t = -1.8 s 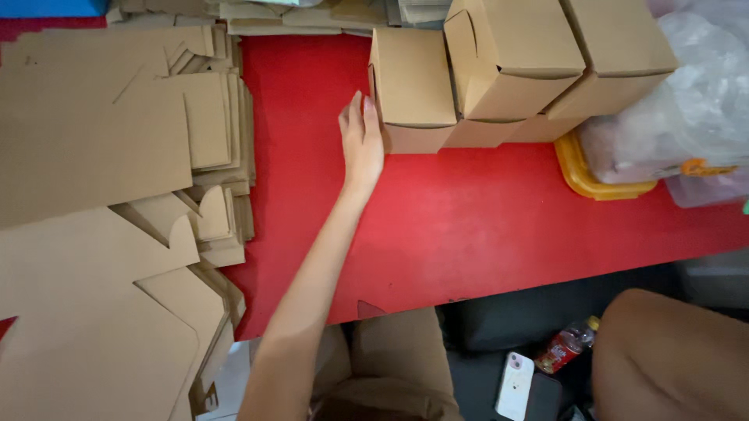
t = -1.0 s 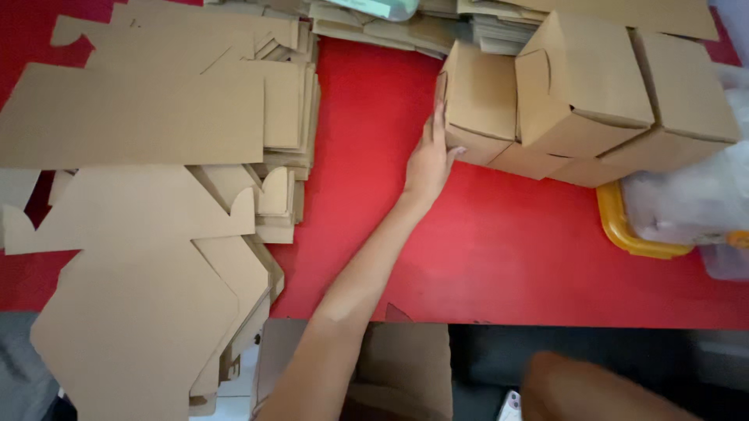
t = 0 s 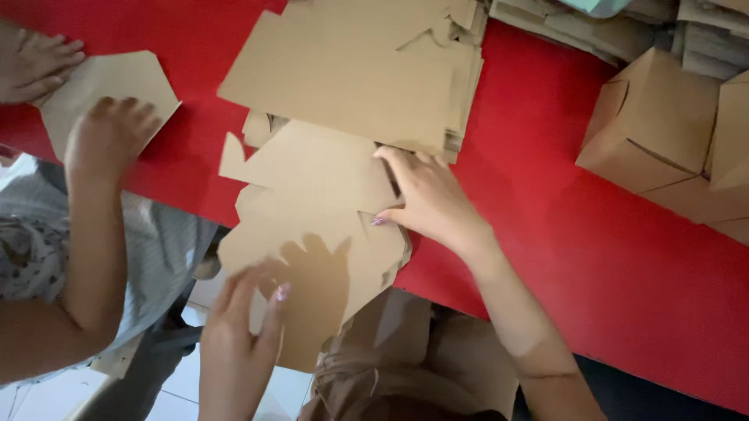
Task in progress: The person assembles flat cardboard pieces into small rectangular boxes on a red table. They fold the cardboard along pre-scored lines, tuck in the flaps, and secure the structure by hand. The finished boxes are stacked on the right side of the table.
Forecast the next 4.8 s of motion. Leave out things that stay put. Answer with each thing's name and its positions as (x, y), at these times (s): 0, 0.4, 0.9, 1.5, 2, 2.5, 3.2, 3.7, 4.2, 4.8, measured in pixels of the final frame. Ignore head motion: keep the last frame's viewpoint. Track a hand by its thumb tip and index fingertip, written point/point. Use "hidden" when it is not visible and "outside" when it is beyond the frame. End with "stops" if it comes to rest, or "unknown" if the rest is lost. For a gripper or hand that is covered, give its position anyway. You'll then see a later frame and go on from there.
die-cut cardboard box blank: (318, 166) (380, 214) (489, 210) (605, 107) (534, 132) (551, 203) (538, 200) (537, 203) (544, 198) (549, 202)
left hand: (282, 293)/(276, 269) (357, 273)/(321, 231) (450, 245)/(424, 169) (530, 106)/(535, 92) (537, 249)/(529, 199) (464, 376)/(514, 324) (483, 372)/(482, 370) (497, 315)/(494, 295) (524, 333)/(545, 311) (551, 336)/(534, 295)
right hand: (374, 224)/(376, 159) (454, 267)/(455, 261) (686, 340)/(747, 281) (701, 75)/(734, 83) (599, 137)/(603, 155) (597, 202)/(592, 216) (571, 293)/(569, 258) (544, 339)/(540, 320) (555, 327)/(562, 293) (549, 381)/(608, 362)

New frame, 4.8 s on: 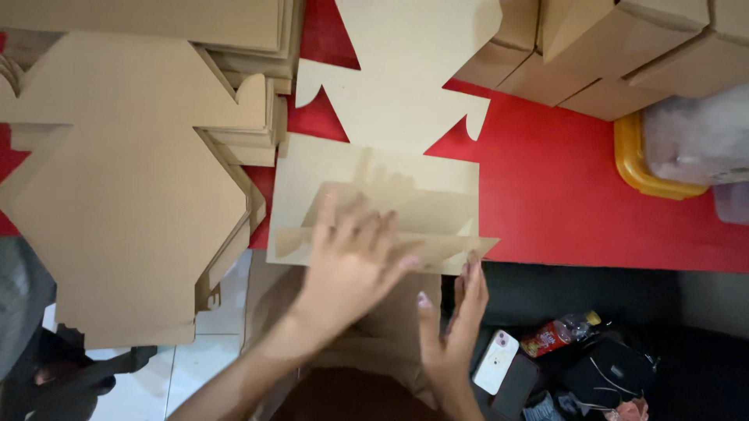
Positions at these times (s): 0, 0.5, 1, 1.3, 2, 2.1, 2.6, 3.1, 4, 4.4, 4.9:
die-cut cardboard box blank: (393, 112) (413, 93) (413, 86) (415, 88) (396, 93) (389, 95) (391, 96) (387, 94) (389, 95) (388, 114) (388, 119)
left hand: (415, 253)/(392, 215) (421, 247)/(423, 266) (428, 248)/(434, 250) (434, 238)/(445, 246) (385, 235)/(333, 173) (395, 244)/(359, 181) (386, 235)/(311, 174) (397, 242)/(332, 166) (384, 250)/(389, 254) (313, 263)/(264, 236) (324, 270)/(291, 227)
right hand: (429, 299)/(476, 263) (425, 268)/(494, 228) (414, 256)/(472, 224) (422, 238)/(451, 211) (444, 249)/(427, 249) (443, 247)/(422, 243) (442, 248)/(419, 244) (432, 236)/(410, 237) (462, 229)/(429, 244) (475, 228)/(500, 218) (463, 220)/(495, 212)

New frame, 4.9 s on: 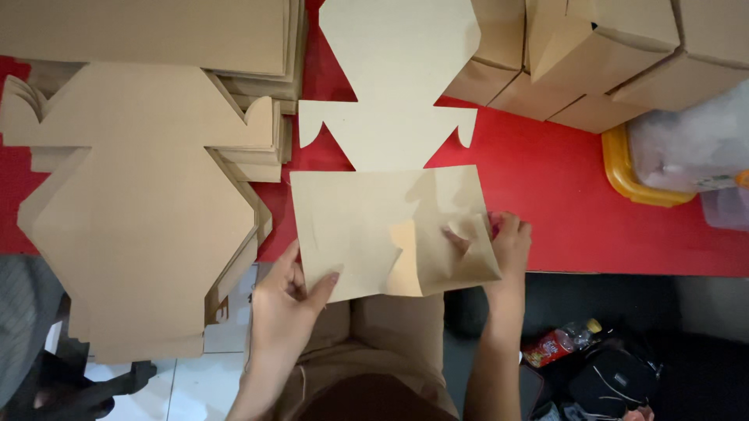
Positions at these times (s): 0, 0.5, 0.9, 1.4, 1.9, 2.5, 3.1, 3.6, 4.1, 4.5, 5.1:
die-cut cardboard box blank: (389, 133) (366, 123) (369, 128) (369, 125) (369, 126) (370, 127) (386, 120) (379, 122) (373, 119) (385, 124) (377, 124)
left hand: (331, 277)/(299, 237) (325, 259)/(317, 215) (284, 243)/(272, 205) (391, 199)/(379, 150) (406, 210)/(390, 166) (394, 209)/(337, 141) (348, 234)/(362, 182) (398, 280)/(399, 210) (329, 213)/(323, 174) (373, 230)/(373, 187) (413, 213)/(393, 133)
right hand: (463, 228)/(493, 219) (358, 252)/(335, 211) (352, 261)/(352, 188) (363, 260)/(350, 213) (425, 244)/(441, 186) (470, 228)/(480, 220) (466, 223)/(485, 235) (467, 194)/(427, 168) (355, 209)/(367, 164) (457, 153)/(481, 133) (426, 127)/(440, 127)

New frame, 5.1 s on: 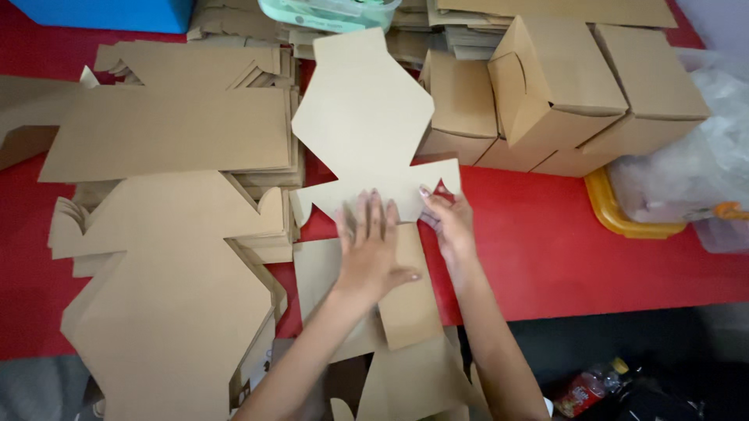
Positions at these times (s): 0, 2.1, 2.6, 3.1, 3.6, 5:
die-cut cardboard box blank: (377, 196) (367, 203) (367, 212) (375, 210) (384, 217) (367, 257)
left hand: (418, 278)/(392, 206) (412, 280)/(390, 233) (366, 274)/(349, 250) (352, 239)/(317, 215) (333, 256)/(296, 236) (338, 236)/(326, 208)
right hand: (422, 194)/(435, 191) (608, 395)/(591, 364) (508, 265)/(509, 212) (404, 277)/(420, 213) (488, 255)/(487, 213) (434, 261)/(410, 236)

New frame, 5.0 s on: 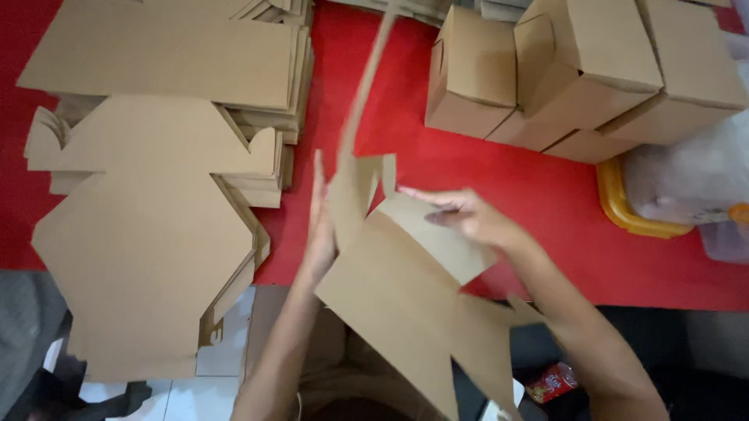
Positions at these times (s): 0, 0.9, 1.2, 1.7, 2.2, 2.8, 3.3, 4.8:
die-cut cardboard box blank: (357, 208) (353, 227) (353, 226) (352, 222) (357, 213) (370, 220) (376, 232) (396, 243)
left hand: (329, 183)/(321, 155) (315, 244)/(327, 208) (333, 221)/(322, 185) (340, 216)/(342, 209) (308, 210)/(326, 211) (283, 189)/(282, 179) (348, 214)/(375, 191) (360, 294)/(376, 228)
right hand: (424, 219)/(403, 190) (354, 259)/(327, 214) (336, 287)/(331, 208) (328, 246)/(359, 176) (330, 258)/(339, 202) (344, 280)/(350, 217) (350, 272)/(362, 256) (386, 303)/(408, 291)

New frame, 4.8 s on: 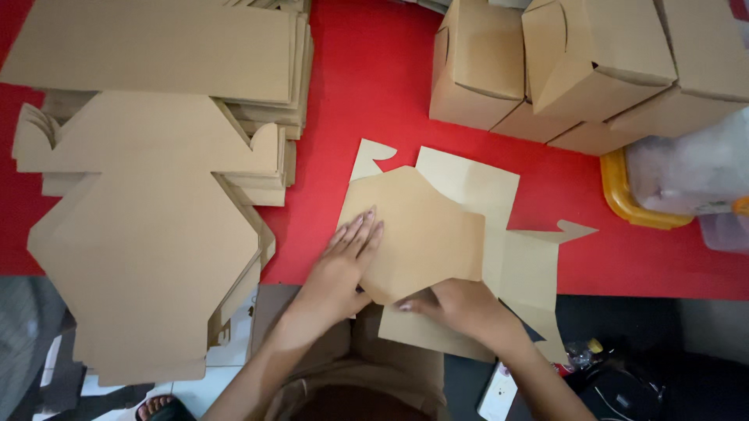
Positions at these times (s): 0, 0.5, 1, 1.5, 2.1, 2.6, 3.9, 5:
die-cut cardboard box blank: (404, 240) (406, 249) (405, 265) (411, 239) (439, 244) (440, 233) (443, 250) (413, 249)
left hand: (367, 290)/(383, 225) (360, 304)/(367, 215) (394, 247)/(385, 178) (396, 237)/(365, 183) (415, 210)/(399, 233) (372, 201)/(374, 244) (410, 230)/(406, 250) (376, 220)/(390, 228)
right hand: (395, 301)/(416, 288) (403, 295)/(400, 283) (401, 311)/(388, 313) (453, 254)/(457, 270) (471, 311)/(551, 278) (482, 276)/(579, 254) (489, 302)/(471, 311) (399, 285)/(438, 256)

